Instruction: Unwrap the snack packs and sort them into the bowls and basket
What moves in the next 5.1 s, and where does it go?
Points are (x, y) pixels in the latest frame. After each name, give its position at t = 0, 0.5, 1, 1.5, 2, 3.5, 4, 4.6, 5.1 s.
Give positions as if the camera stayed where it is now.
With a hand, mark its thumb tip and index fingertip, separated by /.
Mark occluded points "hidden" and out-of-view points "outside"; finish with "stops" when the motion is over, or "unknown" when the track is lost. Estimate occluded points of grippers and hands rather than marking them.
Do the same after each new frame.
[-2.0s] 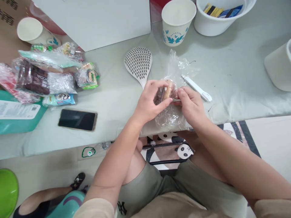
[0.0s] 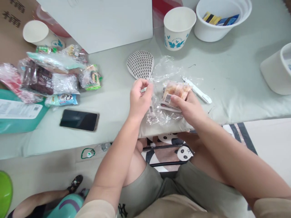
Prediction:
orange and brown snack packets: (175, 96) (177, 96) (202, 83) (240, 30) (225, 8) (221, 14) stops
clear plastic wrap: (161, 97) (151, 103) (155, 100) (164, 94) (165, 97) (165, 117) (162, 117) (176, 102) (162, 99)
left hand: (152, 83)/(150, 88) (128, 76)/(125, 83) (130, 77)/(128, 82) (141, 74)/(137, 80) (143, 71)/(140, 76) (155, 92)/(149, 79) (144, 77)/(141, 83) (150, 104)/(150, 89) (125, 70)/(121, 73)
right hand: (169, 95)/(168, 89) (172, 93)/(172, 88) (208, 78)/(203, 75) (244, 29)/(246, 16) outside (175, 98)/(176, 101) (177, 94)/(180, 96) (201, 73)/(204, 82) (195, 78)/(199, 85)

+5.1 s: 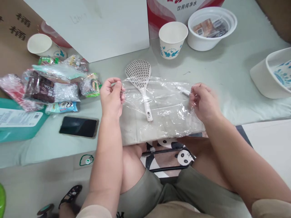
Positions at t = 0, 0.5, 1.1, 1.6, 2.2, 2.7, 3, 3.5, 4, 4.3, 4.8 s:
clear plastic wrap: (159, 106) (159, 110) (179, 100) (176, 102) (175, 100) (171, 99) (172, 98) (177, 104) (167, 92) (165, 97) (164, 101)
left hand: (124, 79)/(120, 82) (128, 80)/(124, 82) (153, 91)/(144, 79) (139, 82)/(138, 84) (141, 89)/(135, 83) (138, 96)/(135, 85) (136, 91)/(132, 91) (145, 95)/(140, 94) (137, 85)/(132, 87) (141, 96)/(136, 93) (142, 97)/(136, 95)
right hand: (189, 86)/(194, 91) (177, 108)/(173, 95) (210, 81)/(208, 87) (220, 79)/(219, 85) (224, 76)/(222, 79) (203, 97)/(209, 77) (208, 92)/(210, 90) (211, 90)/(216, 86) (192, 100)/(197, 100) (191, 95)/(191, 97) (190, 101)/(187, 98)

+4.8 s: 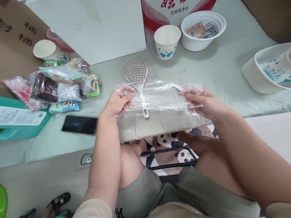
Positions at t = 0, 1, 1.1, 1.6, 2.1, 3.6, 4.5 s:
clear plastic wrap: (159, 97) (158, 94) (159, 93) (160, 94) (153, 111) (171, 127) (170, 108)
left hand: (138, 94)/(133, 92) (135, 92)/(127, 80) (135, 92)/(130, 87) (129, 84)/(128, 93) (142, 92)/(132, 77) (173, 135)/(176, 133) (170, 113)/(170, 115)
right hand: (183, 96)/(180, 94) (184, 100)/(186, 97) (186, 96)/(190, 96) (192, 91)/(191, 97) (168, 113)/(164, 108) unknown

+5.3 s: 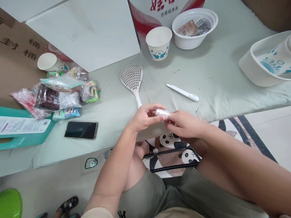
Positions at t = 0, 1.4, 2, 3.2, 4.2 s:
clear plastic wrap: (163, 114) (153, 32) hidden hidden hidden
green and yellow snack packets: (90, 92) (90, 92) (90, 92) hidden (149, 95)
clear plastic wrap of the green snack: (88, 91) (88, 91) (88, 91) hidden (148, 95)
white utility knife: (183, 93) (183, 93) (183, 93) (183, 93) (182, 79)
left hand: (168, 118)/(167, 110) (139, 93)/(142, 89) (91, 85)/(103, 92) (113, 89)/(120, 95) (153, 104)/(142, 79)
right hand: (168, 124)/(169, 128) (160, 37)/(157, 36) (111, 77)/(106, 74) unknown

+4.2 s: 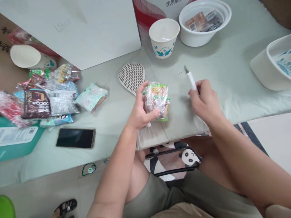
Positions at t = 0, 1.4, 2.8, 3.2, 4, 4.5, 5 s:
green and yellow snack packets: (157, 101) (152, 93) (134, 89) (142, 96) (159, 111) (162, 120) (157, 106)
clear plastic wrap of the green snack: (156, 101) (152, 94) (135, 88) (143, 95) (159, 109) (163, 116) (160, 97)
white utility knife: (192, 82) (174, 104) (159, 122) (160, 108) (196, 96) stops
left hand: (162, 113)/(149, 82) (154, 102)/(154, 91) (140, 93)/(133, 86) unknown
right hand: (190, 94)/(190, 92) (170, 100)/(166, 107) (152, 119)/(154, 125) (161, 113)/(163, 120) (171, 105)/(170, 106) (172, 104)/(172, 106) (189, 89)/(186, 90)

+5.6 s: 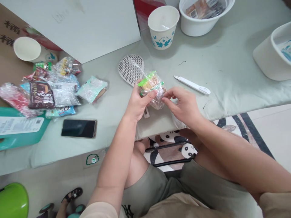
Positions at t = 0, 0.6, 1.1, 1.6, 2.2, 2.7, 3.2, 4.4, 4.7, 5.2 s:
green and yellow snack packets: (152, 88) (147, 88) (148, 88) (151, 86) (157, 103) (147, 87) (141, 88) (147, 90) (159, 88) (164, 84)
clear plastic wrap of the green snack: (152, 90) (152, 91) (153, 92) (157, 85) (165, 92) (148, 74) (138, 78) (175, 96) (163, 99) (164, 99)
left hand: (158, 89)/(151, 80) (150, 84)/(144, 80) (149, 84)/(145, 77) (161, 92)/(151, 81) (160, 92)/(161, 95) (146, 81)/(145, 79) (135, 77)/(139, 80) (140, 79)/(145, 82) (158, 90)/(155, 83) (156, 85)/(155, 91)
right hand: (164, 98)/(164, 98) (170, 93)/(172, 94) (169, 91)/(170, 95) (170, 92)/(173, 94) (195, 64)/(190, 76) (171, 93)/(171, 94) (164, 107)/(167, 110) (209, 64)/(212, 69) (166, 95)/(167, 84) (165, 88)/(172, 79)

